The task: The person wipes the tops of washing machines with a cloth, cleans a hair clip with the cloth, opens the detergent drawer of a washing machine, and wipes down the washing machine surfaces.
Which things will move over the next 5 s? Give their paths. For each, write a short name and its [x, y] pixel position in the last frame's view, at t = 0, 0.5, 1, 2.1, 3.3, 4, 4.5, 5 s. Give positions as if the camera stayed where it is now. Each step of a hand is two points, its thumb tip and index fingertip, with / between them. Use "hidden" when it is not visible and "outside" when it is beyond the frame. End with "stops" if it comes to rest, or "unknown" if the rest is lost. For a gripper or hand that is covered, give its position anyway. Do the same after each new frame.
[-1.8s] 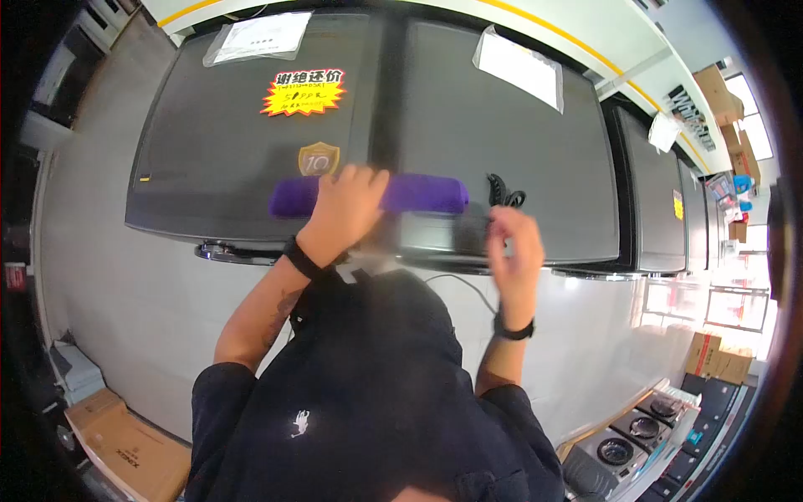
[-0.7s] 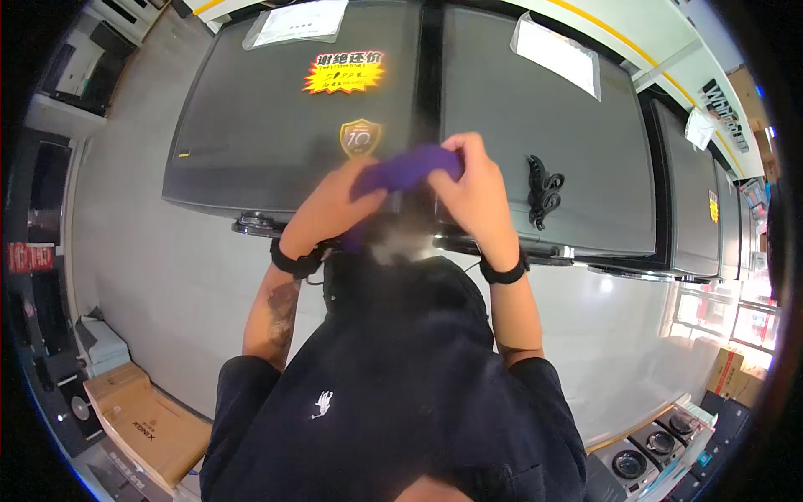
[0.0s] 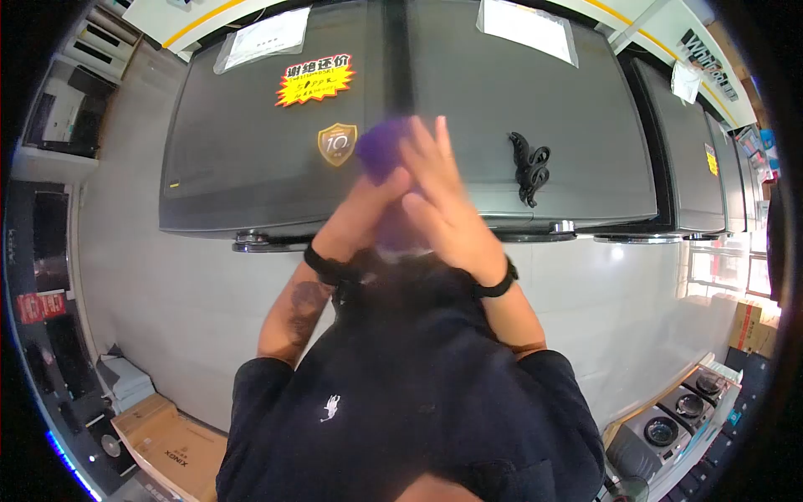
purple cloth: [386, 163] [482, 233] [458, 214] [419, 153] [425, 182] [432, 184] [443, 186] [431, 190]
black hair claw clip: [528, 168] [528, 168] [532, 174] [456, 166] [462, 177] [450, 182] [453, 193] [440, 193]
left hand: [402, 165]/[415, 147] [476, 283]/[494, 234] [458, 234]/[462, 225] [444, 179]/[439, 149] [416, 170]/[438, 164] [424, 194]/[425, 162] [431, 196]/[429, 169] [403, 211]/[410, 194]
right hand: [402, 203]/[409, 142] [502, 201]/[509, 199] [555, 182]/[543, 153] [463, 184]/[460, 168] [470, 189]/[466, 165] [459, 194]/[468, 157] [463, 199]/[466, 167] [447, 205]/[456, 168]

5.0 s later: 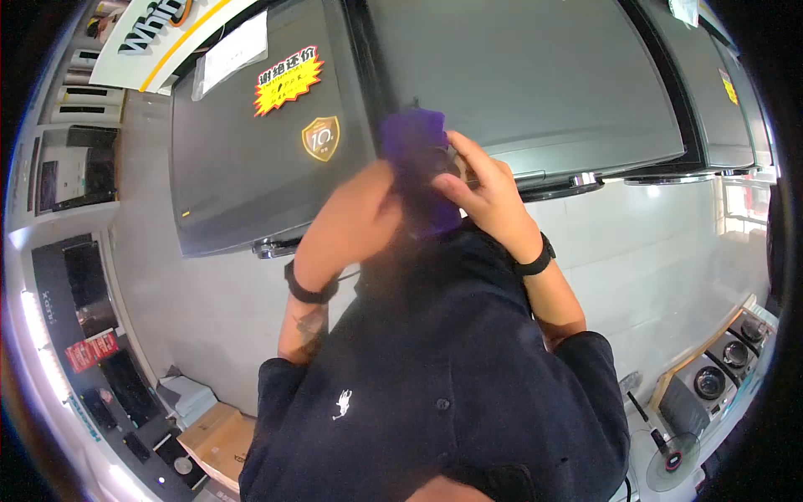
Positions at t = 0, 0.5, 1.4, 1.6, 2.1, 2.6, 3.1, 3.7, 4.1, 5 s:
purple cloth: [417, 169] [301, 179] [218, 191] [203, 148] [206, 155] [207, 214] [189, 202] [168, 123] [170, 92] [173, 185]
black hair claw clip: [429, 169] [321, 174] [224, 188] [206, 143] [209, 150] hidden hidden hidden hidden [177, 180]
left hand: [392, 198]/[396, 178] [304, 213]/[295, 172] [220, 205]/[213, 181] [207, 158]/[201, 140] [206, 167]/[199, 150] [213, 224]/[203, 205] [189, 214]/[183, 194] [171, 131]/[166, 115] [174, 97]/[170, 84] [173, 196]/[171, 178]
right hand: [435, 183]/[441, 139] [339, 193]/[313, 146] [230, 193]/[216, 175] [206, 158]/[198, 140] [214, 160]/[202, 145] [209, 222]/[202, 209] [197, 207]/[192, 193] [170, 123]/[172, 115] [171, 93]/[166, 84] [180, 182]/[181, 171]

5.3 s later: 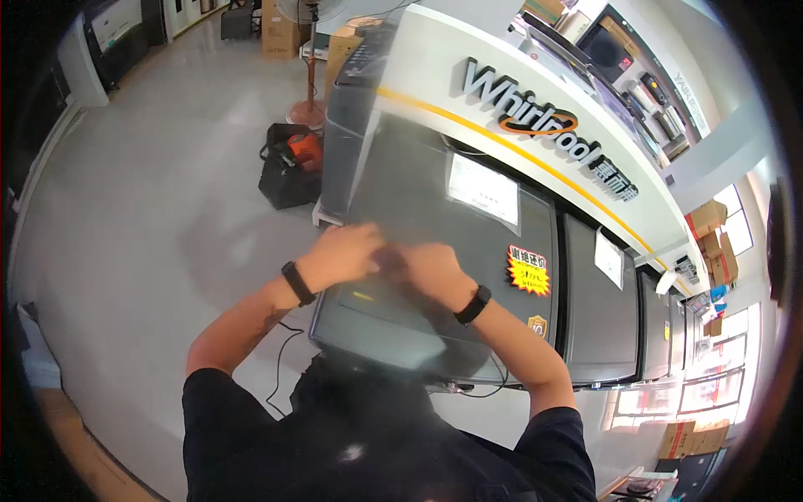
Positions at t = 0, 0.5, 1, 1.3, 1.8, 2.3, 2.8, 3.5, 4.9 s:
purple cloth: [385, 259] [403, 164] [405, 162] [399, 216] [404, 248] [406, 246] [398, 252] [408, 250] [434, 255]
left hand: [374, 268]/[379, 243] [395, 171]/[392, 158] [391, 162]/[392, 157] [382, 218]/[382, 212] [379, 251]/[382, 248] [379, 251]/[385, 246] [381, 246]/[382, 243] [400, 265]/[411, 233] [426, 244]/[423, 236]
right hand: [397, 271]/[401, 252] [415, 177]/[419, 165] [412, 175]/[417, 163] [413, 223]/[415, 208] [421, 258]/[418, 238] [421, 254]/[419, 236] [427, 255]/[421, 242] [423, 259]/[423, 236] [435, 263]/[434, 246]

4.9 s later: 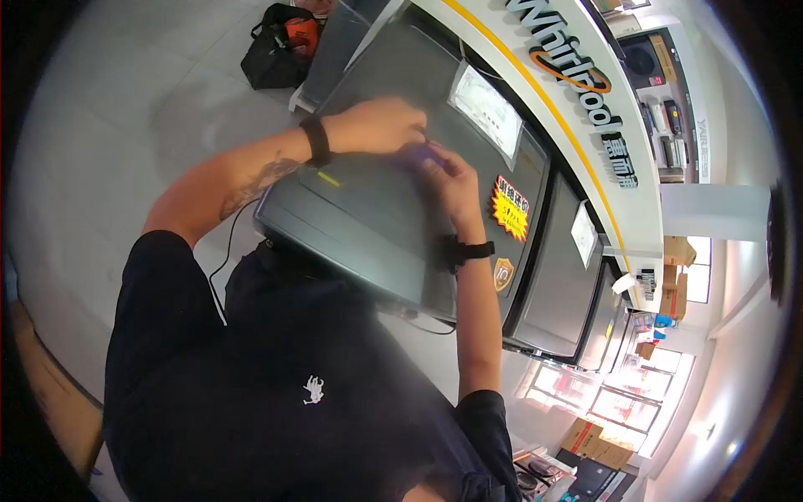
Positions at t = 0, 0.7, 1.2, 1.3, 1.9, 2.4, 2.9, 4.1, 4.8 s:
purple cloth: [424, 153] [422, 157] [388, 125] [390, 112] [429, 43] [431, 45] [350, 140] [341, 178] [342, 178]
black hair claw clip: hidden hidden [404, 130] [406, 118] [438, 47] [407, 87] [363, 154] [352, 187] [354, 186]
left hand: [419, 137]/[418, 129] [403, 152]/[416, 129] [369, 137]/[390, 105] [372, 121]/[391, 90] [413, 44]/[429, 29] [413, 47]/[432, 32] [336, 159]/[360, 128] [326, 187]/[349, 153] [325, 186]/[349, 155]
right hand: [424, 162]/[426, 143] [421, 176]/[428, 139] [402, 156]/[419, 128] [406, 139]/[423, 114] [441, 59]/[454, 46] [438, 66]/[452, 50] [379, 163]/[381, 142] [362, 205]/[361, 167] [366, 202]/[363, 170]

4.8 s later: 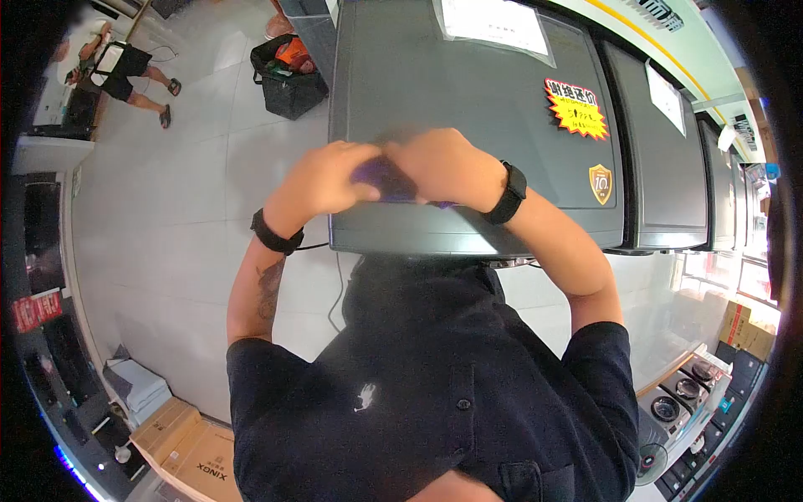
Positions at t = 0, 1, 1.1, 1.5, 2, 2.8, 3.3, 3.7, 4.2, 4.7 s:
purple cloth: [383, 178] [386, 184] [398, 188] [446, 203] [465, 199] [387, 203] [554, 229] [455, 221] [611, 203] [553, 212]
black hair claw clip: [398, 179] hidden hidden hidden [482, 203] [403, 200] [561, 231] [461, 216] [603, 207] [554, 203]
left hand: [371, 195]/[376, 155] [379, 205]/[385, 162] [390, 206]/[402, 166] [428, 209]/[446, 167] [452, 217]/[461, 171] [378, 222]/[374, 178] [531, 244]/[541, 215] [436, 242]/[438, 201] [596, 244]/[603, 216] [552, 238]/[553, 206]
right hand: [417, 187]/[398, 160] [413, 189]/[408, 168] [425, 189]/[421, 169] [468, 202]/[465, 177] [497, 223]/[502, 199] [425, 219]/[424, 183] [561, 246]/[572, 215] [462, 237]/[488, 197] [613, 218]/[616, 193] [561, 210]/[567, 196]

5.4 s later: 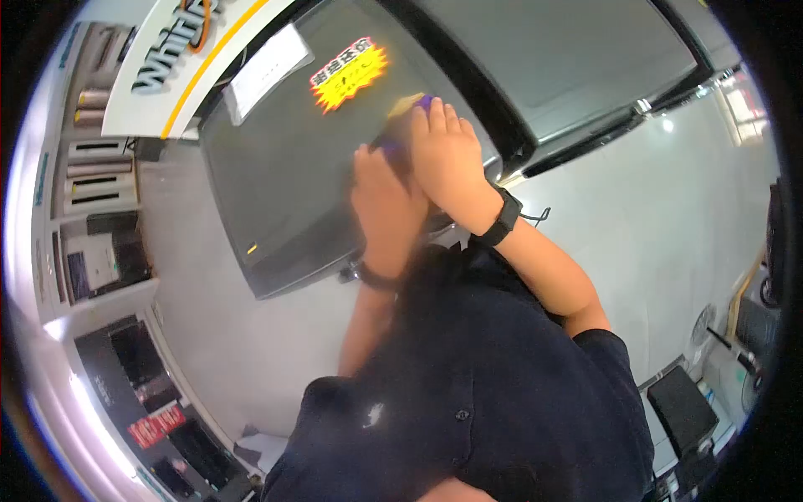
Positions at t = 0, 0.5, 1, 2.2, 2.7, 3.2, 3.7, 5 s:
purple cloth: [404, 132] [320, 196] [402, 154] [339, 261] [342, 304] [323, 293] [312, 301] [343, 295]
black hair claw clip: [397, 144] [312, 201] [387, 173] [315, 276] [327, 294] hidden hidden hidden
left hand: [413, 173]/[376, 149] [339, 213]/[308, 206] [399, 196]/[370, 173] [324, 298]/[302, 282] [326, 323]/[329, 309] [295, 300]/[303, 295] [287, 298]/[292, 284] [322, 293]/[309, 273]
right hand: [418, 137]/[422, 109] [334, 192]/[331, 173] [425, 171]/[416, 144] [377, 275]/[373, 258] [341, 318]/[350, 292] [327, 289]/[338, 277] [311, 300]/[314, 283] [354, 308]/[344, 289]

